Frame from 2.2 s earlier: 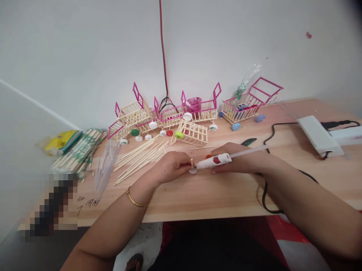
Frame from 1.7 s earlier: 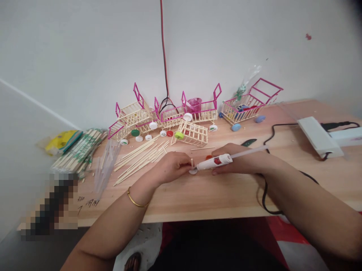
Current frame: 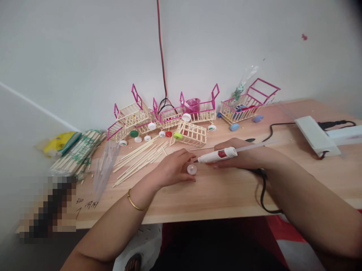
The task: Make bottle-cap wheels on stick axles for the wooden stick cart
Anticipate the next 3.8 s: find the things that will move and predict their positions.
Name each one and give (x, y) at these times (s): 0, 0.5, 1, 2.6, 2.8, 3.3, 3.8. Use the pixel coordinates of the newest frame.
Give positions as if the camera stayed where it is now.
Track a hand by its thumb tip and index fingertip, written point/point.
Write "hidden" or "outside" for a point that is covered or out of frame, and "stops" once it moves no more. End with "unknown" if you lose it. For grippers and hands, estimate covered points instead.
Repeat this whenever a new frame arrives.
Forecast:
white hot glue gun: (218, 155) (223, 153) (215, 160) (215, 160) (214, 160) (219, 157) (214, 163)
short wooden axle stick: (192, 166) (187, 161) (184, 166) (188, 167) (189, 165) (190, 163) (190, 162)
left hand: (196, 179)/(198, 160) (193, 174)/(199, 150) (194, 175)/(196, 150) (193, 171)/(198, 170) (195, 168)/(197, 169) (196, 168)/(193, 169) (196, 167)/(192, 169)
right hand: (215, 167)/(223, 164) (218, 166)/(224, 163) (215, 170)/(220, 167) (214, 170)/(219, 167) (215, 171)/(220, 168) (217, 167)/(223, 165) (214, 173)/(215, 170)

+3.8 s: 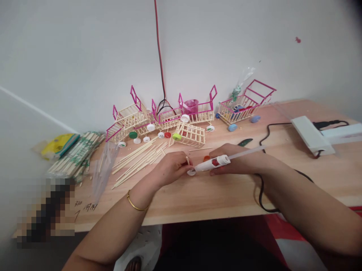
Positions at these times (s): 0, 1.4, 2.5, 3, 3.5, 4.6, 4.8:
white hot glue gun: (213, 163) hidden (216, 154) (219, 148) (220, 151) (221, 149) (223, 147)
short wooden axle stick: (189, 163) (189, 165) (187, 167) (188, 165) (195, 169) (211, 189) (195, 160)
left hand: (194, 167)/(191, 170) (194, 168)/(192, 170) (192, 176)/(193, 165) (192, 175)/(193, 161) (194, 177)/(193, 160) (205, 181)/(203, 183) (192, 165)/(193, 166)

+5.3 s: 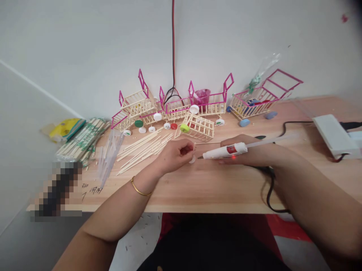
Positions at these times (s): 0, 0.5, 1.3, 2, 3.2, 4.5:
white hot glue gun: (226, 151) (221, 153) (220, 153) (219, 153) (223, 148) (230, 142)

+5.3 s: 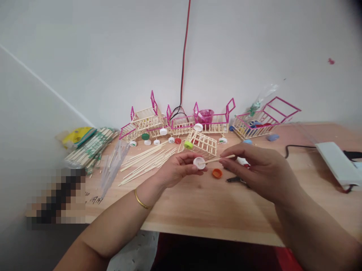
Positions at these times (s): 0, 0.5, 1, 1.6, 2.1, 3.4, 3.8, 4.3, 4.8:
translucent white bottle cap: (199, 163) (201, 168) (201, 168) (202, 169) (202, 168) (205, 173) stops
short wooden axle stick: (218, 159) (222, 162) (222, 163) (220, 163) (219, 163) (215, 165) (215, 166) (214, 163) (209, 161)
left hand: (199, 169)/(203, 158) (201, 174)/(205, 161) (202, 174)/(205, 163) (203, 176)/(205, 164) (202, 174)/(205, 161) (205, 179)/(209, 168) (205, 180)/(209, 168) (204, 178)/(207, 166) (202, 176)/(206, 161)
right hand: (221, 161)/(221, 160) (216, 166)/(214, 164) (216, 165)/(214, 165) (215, 166)/(213, 166) (214, 165)/(212, 161) (213, 167)/(213, 168) (213, 167)/(213, 168) (212, 172)/(214, 165) (206, 180)/(207, 170)

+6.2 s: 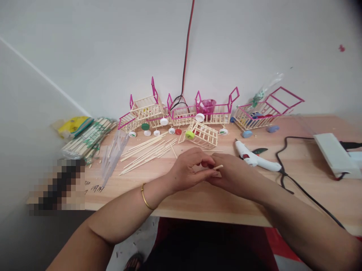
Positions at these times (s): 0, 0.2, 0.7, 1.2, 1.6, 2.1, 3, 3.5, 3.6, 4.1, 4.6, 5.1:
translucent white bottle cap: hidden hidden (205, 173) (204, 173) (203, 172) (203, 172) (205, 174) (203, 173) (204, 173) (204, 172) (202, 163) (203, 157)
short wooden axle stick: (216, 168) (214, 164) (206, 164) (204, 164) (204, 162) (204, 162) (207, 163) (207, 162) (208, 163) (208, 163) (207, 155) (214, 149)
left hand: (219, 172)/(216, 167) (213, 168)/(211, 169) (205, 169)/(205, 169) (204, 168)/(204, 170) (204, 168)/(203, 168) (204, 167)/(202, 168) (208, 174)/(205, 164) (205, 182)/(203, 170) (205, 179)/(202, 171) (205, 177)/(202, 172) (203, 168)/(204, 160) (206, 165)/(207, 153)
right hand: (207, 174)/(205, 171) (205, 174)/(205, 171) (204, 173)/(206, 172) (204, 174)/(207, 173) (206, 174)/(206, 172) (205, 175)/(207, 172) (206, 167)/(208, 173) (206, 167)/(205, 170) (207, 167)/(206, 170) (208, 166)/(206, 169) (206, 159)/(207, 163) (210, 152)/(210, 155)

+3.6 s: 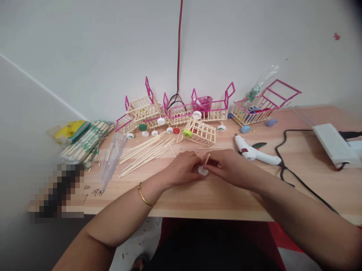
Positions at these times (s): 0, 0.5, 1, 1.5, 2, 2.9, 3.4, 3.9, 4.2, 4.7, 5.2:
translucent white bottle cap: (203, 171) (203, 170) (201, 161) (201, 155) stops
short wooden axle stick: (206, 161) (207, 160) (205, 153) (211, 147) (216, 146) stops
left hand: (205, 178)/(201, 169) (204, 175)/(201, 170) (202, 166)/(202, 158) (204, 163)/(205, 150) (204, 161)/(204, 147) (206, 164)/(205, 149) (206, 166)/(204, 151) (206, 167)/(206, 151) (207, 168)/(205, 152) (207, 167)/(205, 152) (206, 168)/(205, 148)
right hand: (206, 165)/(205, 168) (207, 164)/(205, 167) (204, 157)/(205, 161) (208, 150)/(208, 153) (210, 149)/(207, 151) (210, 151)/(208, 154) (209, 151)/(208, 154) (209, 152)/(209, 155) (208, 152)/(210, 156) (207, 151)/(210, 155) (210, 149)/(211, 153)

